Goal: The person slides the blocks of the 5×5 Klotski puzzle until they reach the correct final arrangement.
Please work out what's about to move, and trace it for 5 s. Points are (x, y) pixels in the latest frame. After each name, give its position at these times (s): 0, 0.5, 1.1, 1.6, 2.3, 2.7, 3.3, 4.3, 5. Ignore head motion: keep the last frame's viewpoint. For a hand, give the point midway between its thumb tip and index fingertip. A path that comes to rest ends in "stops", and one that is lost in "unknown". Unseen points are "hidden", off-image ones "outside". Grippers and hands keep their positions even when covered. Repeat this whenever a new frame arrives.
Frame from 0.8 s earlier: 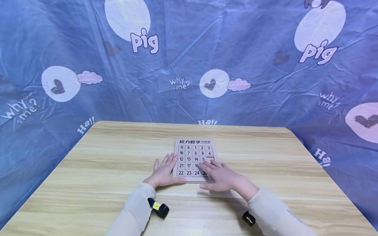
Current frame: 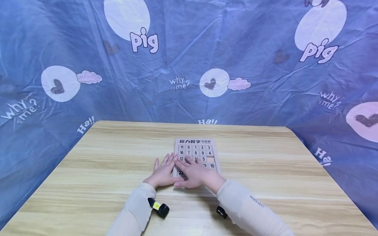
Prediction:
number tile 12: (181, 159) (183, 159) (186, 159) stops

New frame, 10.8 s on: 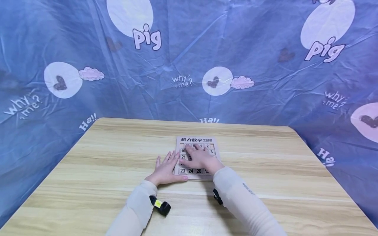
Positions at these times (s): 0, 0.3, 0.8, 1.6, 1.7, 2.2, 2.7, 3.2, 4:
number tile 24: (191, 171) (191, 171) (191, 171) (191, 171) (191, 171) (191, 171) (191, 171) (191, 171) (182, 170)
number tile 20: (199, 171) (199, 171) (199, 171) (199, 171) (199, 171) (199, 171) (199, 171) (199, 171) (191, 171)
number tile 15: (207, 171) (207, 171) (207, 171) (207, 171) (207, 171) (207, 171) (207, 171) (207, 171) (199, 171)
number tile 10: hidden hidden hidden (215, 171) (215, 171) (215, 171) (215, 171) (215, 171) (206, 171)

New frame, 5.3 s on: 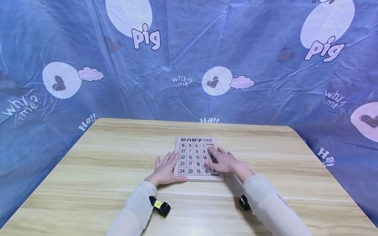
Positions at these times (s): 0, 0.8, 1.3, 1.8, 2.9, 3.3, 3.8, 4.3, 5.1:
number tile 24: (182, 171) (182, 171) (182, 171) (182, 171) (182, 171) (182, 171) (182, 167) (182, 164) (182, 164)
right hand: (211, 155) (199, 150) (181, 151) (186, 152) (186, 172) (182, 185) unknown

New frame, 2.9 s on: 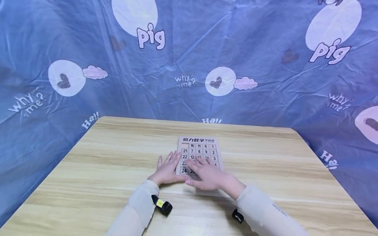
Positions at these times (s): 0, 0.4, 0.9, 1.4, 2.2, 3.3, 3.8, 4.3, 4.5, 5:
number tile 5: (217, 172) (217, 172) (217, 172) (217, 172) (216, 172) (209, 172) stops
number tile 23: (184, 163) (184, 163) (185, 161) (185, 155) stops
number tile 24: (184, 170) (184, 170) (185, 167) (185, 163) stops
right hand: (188, 171) (184, 185) unknown

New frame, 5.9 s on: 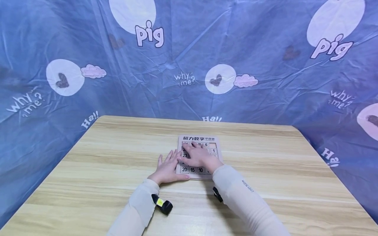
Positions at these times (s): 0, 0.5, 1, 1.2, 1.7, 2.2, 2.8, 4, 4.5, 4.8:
right hand: (184, 151) (188, 152) (190, 155) (188, 161) (183, 180) (182, 173) (209, 179) (208, 160) (210, 149) unknown

